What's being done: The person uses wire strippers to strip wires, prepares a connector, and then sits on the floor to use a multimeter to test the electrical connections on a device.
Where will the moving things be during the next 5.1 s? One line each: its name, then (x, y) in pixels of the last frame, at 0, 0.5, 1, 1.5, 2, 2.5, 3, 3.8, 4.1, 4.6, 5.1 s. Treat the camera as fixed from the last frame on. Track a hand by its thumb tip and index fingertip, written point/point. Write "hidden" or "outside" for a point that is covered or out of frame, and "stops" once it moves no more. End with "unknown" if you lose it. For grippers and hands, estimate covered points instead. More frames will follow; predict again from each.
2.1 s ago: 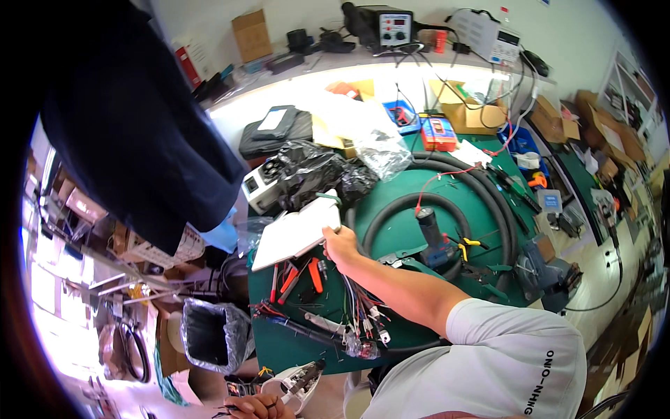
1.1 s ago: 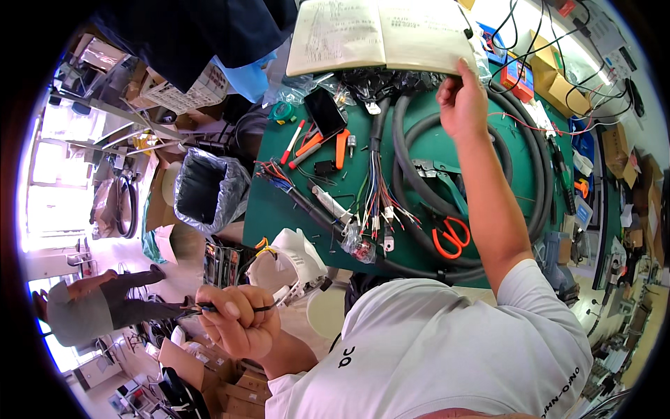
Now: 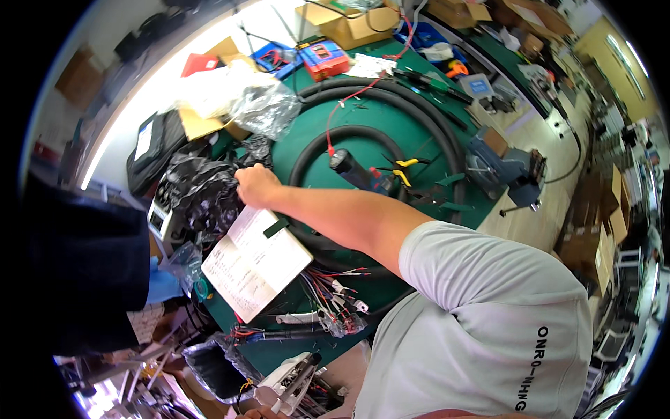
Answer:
white charging connector with wires: (288, 382) (287, 348) (455, 379) (546, 332) (499, 356) (458, 341) (448, 286) (359, 242) (351, 259) (341, 267) (351, 276)
clear plastic bag: (265, 109) (265, 109) (265, 109) (265, 109) (265, 109) (265, 109) (265, 109) (310, 73) (279, 90) (243, 80) (260, 88)
left hand: outside (203, 410)/(219, 415) outside (561, 413)/(559, 406) outside outside (385, 354)/(398, 336) (320, 254)/(332, 252) (303, 282)/(315, 275) (301, 299)/(312, 293) (291, 280)/(302, 275)
right hand: (242, 185)/(243, 183) (364, 265)/(360, 251) (483, 272)/(478, 269) (516, 258)/(509, 255) (501, 249)/(496, 248) (478, 232)/(472, 229) (362, 140)/(346, 114) (328, 72)/(335, 56) (284, 108)/(279, 80) (249, 96)/(243, 88) (266, 106)/(253, 79)

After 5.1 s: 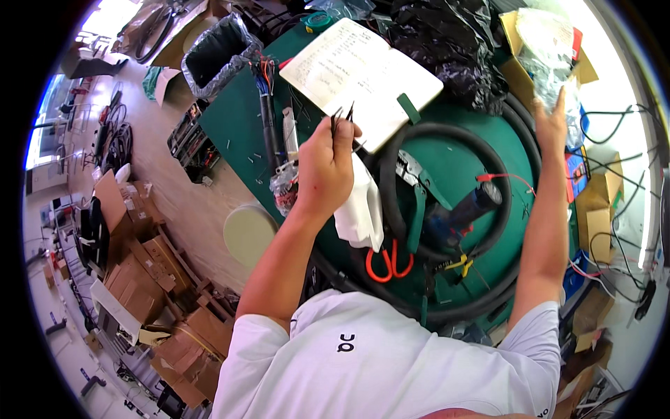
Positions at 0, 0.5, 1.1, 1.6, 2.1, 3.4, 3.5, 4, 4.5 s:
white charging connector with wires: (358, 201) (376, 267) (367, 348) (393, 350) (400, 365) (416, 350) (417, 356) (413, 368) (403, 379)
clear plastic bag: (557, 94) (549, 117) stops
left hand: (347, 121)/(352, 135) (385, 186)/(387, 190) (294, 397)/(344, 368) (436, 322)/(429, 323) (441, 351)/(435, 346) (439, 347)/(449, 330) (440, 352)/(452, 340) (438, 362)/(441, 352) (409, 369)/(410, 366)
right hand: (536, 97)/(563, 87) (548, 251)/(563, 247) (477, 417)/(487, 411) (407, 375)/(422, 365) (441, 374)/(465, 362) (456, 371)/(458, 357) (457, 375)/(459, 361) (451, 373)/(452, 364) (421, 389)/(436, 379)

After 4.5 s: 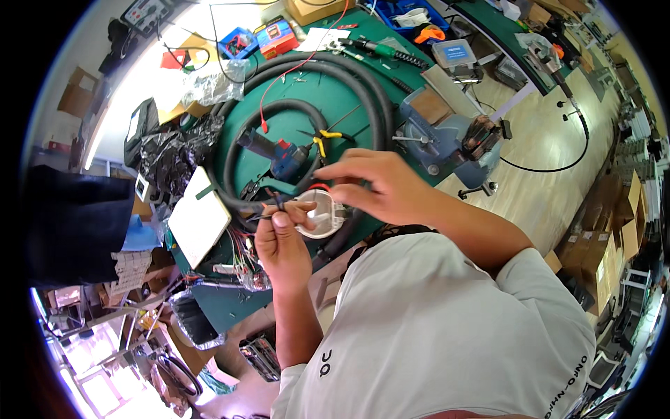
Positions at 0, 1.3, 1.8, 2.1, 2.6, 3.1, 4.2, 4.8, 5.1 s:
white charging connector with wires: (322, 215) (318, 290) (489, 258) (520, 246) (540, 335) (584, 325) outside outside outside
left hand: (275, 215)/(291, 211) (230, 384)/(263, 375) (456, 337)/(468, 322) (514, 319)/(509, 306) (529, 374)/(531, 362) (576, 367)/(574, 357) outside outside outside
right hand: (338, 193)/(326, 177) (469, 210)/(462, 208) (545, 177)/(540, 177) (544, 197)/(538, 198) (540, 198)/(533, 198) (546, 229)/(539, 229) (461, 248)/(461, 243) (295, 408)/(299, 402) (316, 368)/(312, 363)

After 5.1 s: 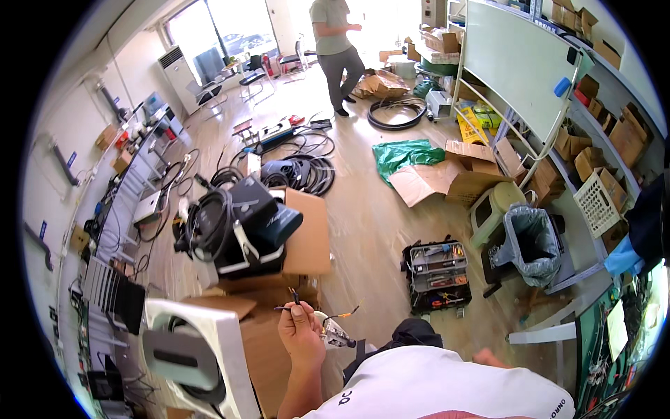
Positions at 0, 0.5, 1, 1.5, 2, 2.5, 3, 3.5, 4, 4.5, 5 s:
white charging connector with wires: (333, 333) (321, 134) (316, 85) (307, 62) (300, 57) (303, 54) (301, 51) (297, 56) (297, 55) (292, 64) (298, 85)
left hand: (294, 305)/(307, 310) (288, 120)/(297, 128) (300, 81)/(305, 84) (293, 58)/(297, 61) (290, 56)/(293, 57) (288, 50)/(291, 52) (288, 48)/(291, 49) (284, 51)/(287, 53) (287, 53)/(289, 55) (287, 64)/(290, 65) (297, 84)/(299, 84)
right hand: (472, 366)/(475, 363) (442, 211)/(445, 217) (430, 185)/(433, 190) (393, 107)/(393, 111) (378, 99)/(380, 102) (366, 78)/(368, 80) (361, 74)/(363, 77) (350, 70)/(353, 72) (334, 67)/(336, 68) (316, 67)/(318, 68) (306, 102)/(304, 102)

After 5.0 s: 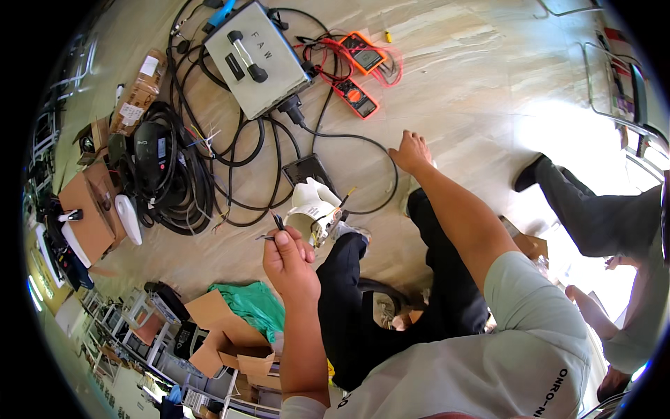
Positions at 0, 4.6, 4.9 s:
white charging connector with wires: (315, 213) (275, 184) (276, 192)
left hand: (278, 230)/(294, 236) (241, 175)/(254, 172) (241, 186)/(254, 183)

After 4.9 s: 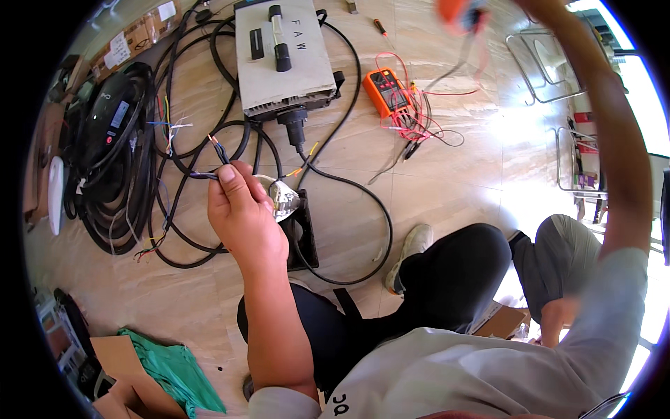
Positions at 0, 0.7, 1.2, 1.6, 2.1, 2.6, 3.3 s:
white charging connector with wires: (283, 199) (270, 197) (270, 179) (283, 175) (285, 182) stops
left hand: (222, 164)/(246, 171) (231, 179)/(259, 186) (236, 158)/(259, 165) (241, 157)/(265, 165) stops

